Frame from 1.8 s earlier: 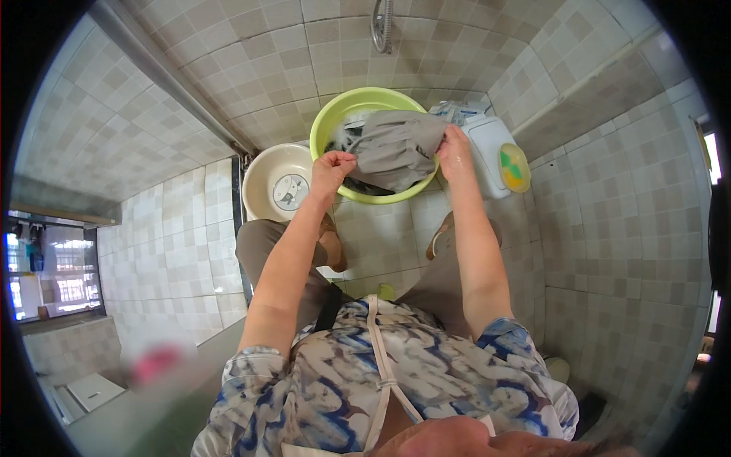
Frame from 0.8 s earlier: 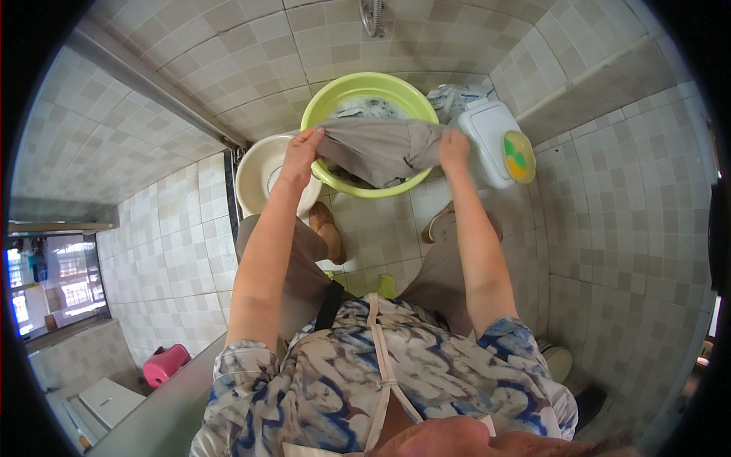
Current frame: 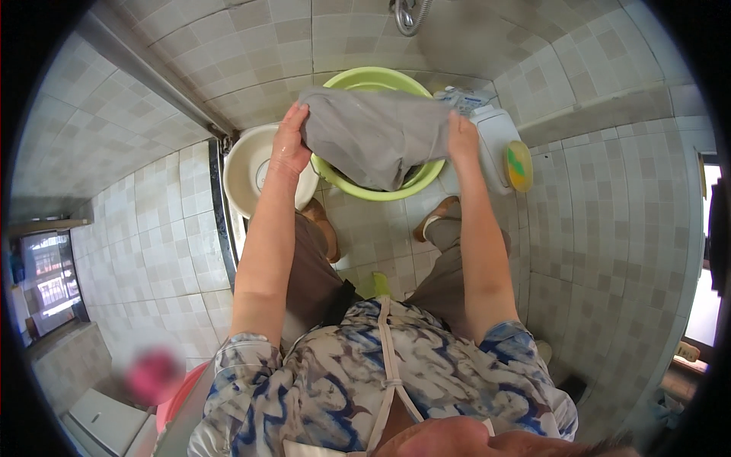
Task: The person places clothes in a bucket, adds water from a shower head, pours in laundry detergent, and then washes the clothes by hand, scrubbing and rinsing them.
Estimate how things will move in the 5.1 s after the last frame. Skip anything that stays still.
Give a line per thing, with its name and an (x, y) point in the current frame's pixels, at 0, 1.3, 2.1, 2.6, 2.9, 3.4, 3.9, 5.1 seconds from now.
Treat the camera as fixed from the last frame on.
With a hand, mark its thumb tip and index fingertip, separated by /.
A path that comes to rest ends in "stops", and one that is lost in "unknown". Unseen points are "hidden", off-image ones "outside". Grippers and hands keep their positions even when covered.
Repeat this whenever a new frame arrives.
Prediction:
gray garment: (375, 137) (387, 145) (404, 135) (401, 150) (412, 158) (417, 150) (408, 110) (400, 134)
left hand: (304, 105)/(312, 98) (348, 102)/(374, 102) (321, 105)/(313, 89) (355, 149)/(350, 125) (345, 153)/(341, 141) (357, 144)/(351, 136) (335, 104)/(340, 106) (367, 103)/(378, 92)
right hand: (452, 113)/(451, 120) (419, 147)/(414, 144) (486, 91)/(481, 92) (458, 125)/(457, 131) (485, 145)/(480, 145) (488, 125)/(482, 128) (468, 58)/(470, 55) (428, 130)/(434, 112)

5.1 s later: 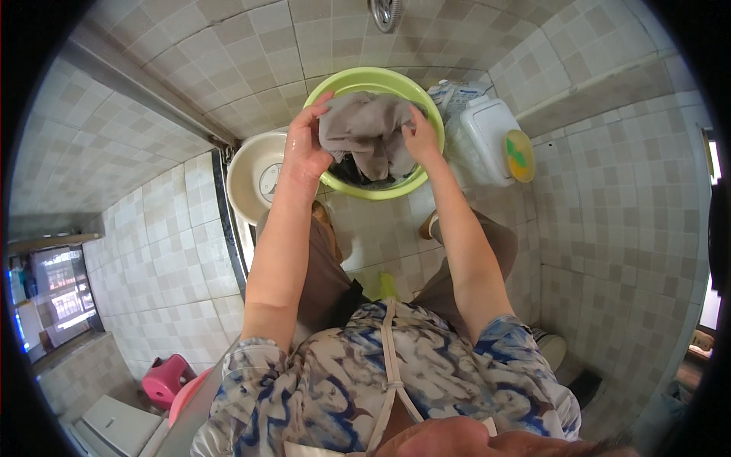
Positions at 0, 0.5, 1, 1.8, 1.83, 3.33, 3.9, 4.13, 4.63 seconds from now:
gray garment: (368, 131) (361, 127) (367, 132) (372, 132) (370, 134) (451, 155) (350, 96) (367, 112) (340, 101)
left hand: (321, 105)/(335, 93) (303, 99)/(314, 92) (365, 107)/(378, 110) (365, 110)/(378, 111) (360, 111)/(371, 112) (402, 88)/(429, 84) (349, 93)/(360, 91) (351, 91)/(373, 94) (329, 87)/(349, 86)
right hand: (402, 124)/(407, 106) (422, 98)/(405, 93) (372, 92)/(375, 99) (369, 85)/(374, 95) (359, 95)/(365, 104) (483, 173)/(478, 162) (329, 108)/(328, 103) (364, 74)/(369, 86) (317, 92)/(330, 89)

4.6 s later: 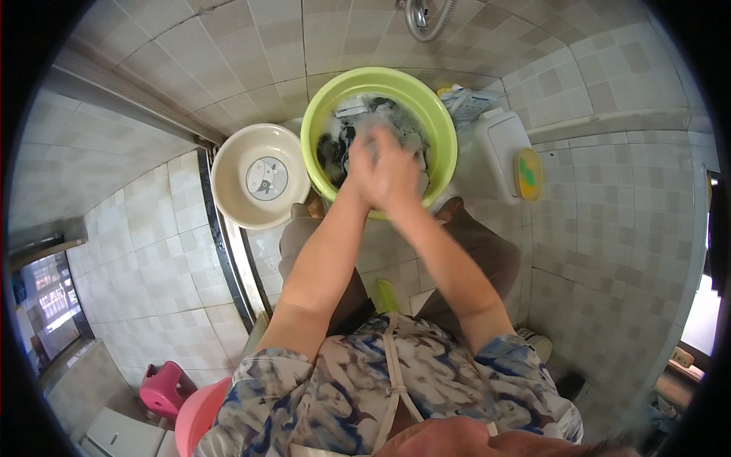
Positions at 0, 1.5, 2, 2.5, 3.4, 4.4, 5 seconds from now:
gray garment: (397, 149) (422, 166) (442, 158) (441, 160) (435, 154) (419, 165) (414, 160)
left hand: (383, 125)/(407, 126) (416, 140)/(428, 142) (406, 121)/(409, 123) (435, 137)/(444, 139) (396, 120)/(420, 126) (396, 116)/(407, 114) (388, 122)/(416, 129)
right hand: (373, 137)/(385, 130) (409, 120)/(413, 138) (497, 119)/(481, 128) (461, 131)/(452, 117) (443, 146)/(434, 135) (437, 172)/(440, 172) (398, 182)/(392, 170)

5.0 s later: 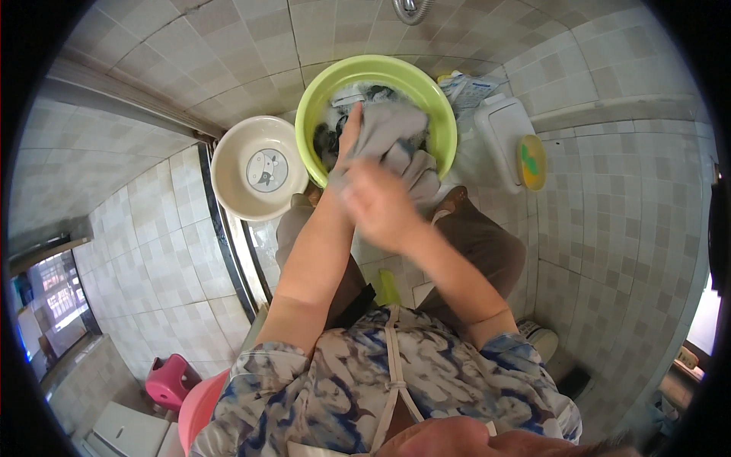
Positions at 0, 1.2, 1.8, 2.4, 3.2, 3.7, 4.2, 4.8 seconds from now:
gray garment: (389, 146) (411, 153) (393, 168) (392, 102) (392, 127) (406, 138) (406, 158) (404, 158)
left hand: (362, 106)/(394, 113) (374, 125)/(383, 131) (386, 136)/(401, 137) (342, 97)/(355, 91) (331, 99)/(347, 91) (387, 134)/(390, 127) (397, 128)/(410, 129) (385, 119)/(401, 117)
right hand: (368, 170)/(362, 157) (467, 106)/(459, 110) (379, 128)/(389, 135) (448, 96)/(451, 108) (459, 123)/(453, 114) (367, 143)/(368, 142) (399, 96)/(402, 106) (444, 129)/(419, 125)

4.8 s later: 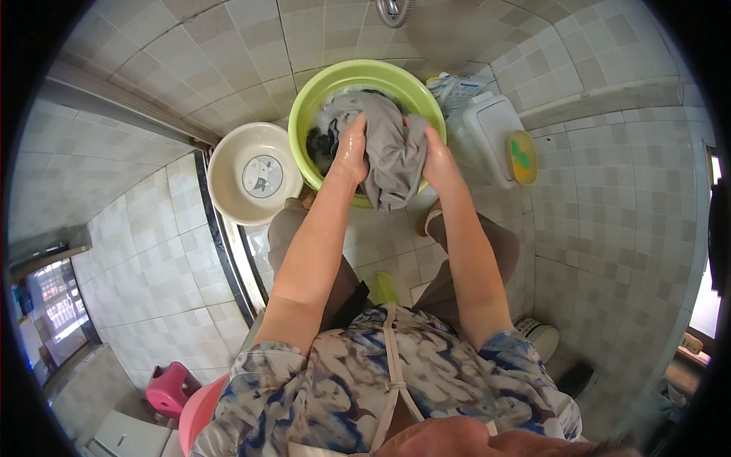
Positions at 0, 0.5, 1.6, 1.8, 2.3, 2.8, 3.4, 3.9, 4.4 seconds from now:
gray garment: (388, 151) (420, 155) (371, 134) (383, 152) (412, 166) (394, 157) (399, 140) (431, 148) (430, 148)
left hand: (368, 114)/(384, 113) (377, 129)/(377, 131) (343, 121)/(361, 114) (359, 118)/(382, 111) (389, 146)/(376, 157) (347, 114)/(358, 132) (353, 100)/(370, 105) (402, 104)/(416, 108) unknown
right hand: (424, 121)/(402, 119) (477, 129)/(467, 119) (355, 131)/(363, 135) (405, 101)/(407, 110) (468, 142)/(450, 131) (437, 156)/(427, 143) (421, 133)/(422, 142) (540, 150)/(543, 144) (533, 151)/(533, 133)

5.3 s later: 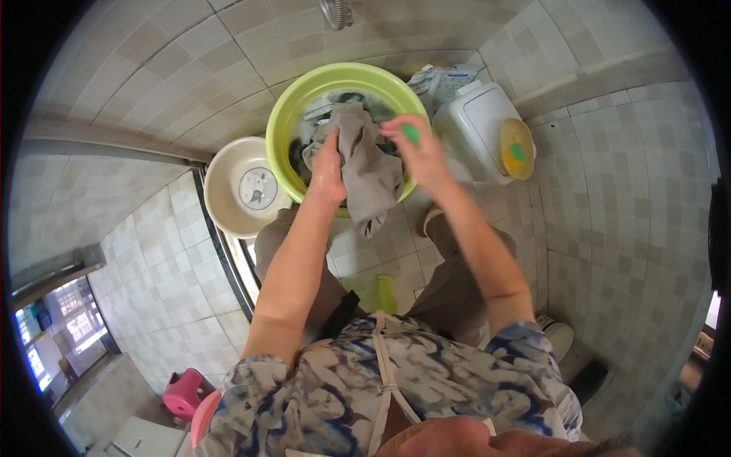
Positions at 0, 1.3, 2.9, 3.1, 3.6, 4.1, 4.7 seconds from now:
gray garment: (367, 166) (305, 185) (329, 168) (316, 185) (299, 199) (267, 176) (273, 179)
small green soap bar: (410, 134) hidden (483, 153) stops
left hand: (338, 131)/(361, 126) (284, 145)/(301, 138) (316, 135)/(335, 135) (299, 147)/(319, 146) (262, 153)/(284, 155) (254, 147)/(273, 156) (267, 158)/(276, 164)
right hand: (396, 138)/(393, 121) (292, 132)/(288, 144) (373, 118)/(379, 108) (321, 145)/(314, 153) (303, 152)/(296, 155) (246, 201)/(251, 198) (245, 162)/(268, 166)

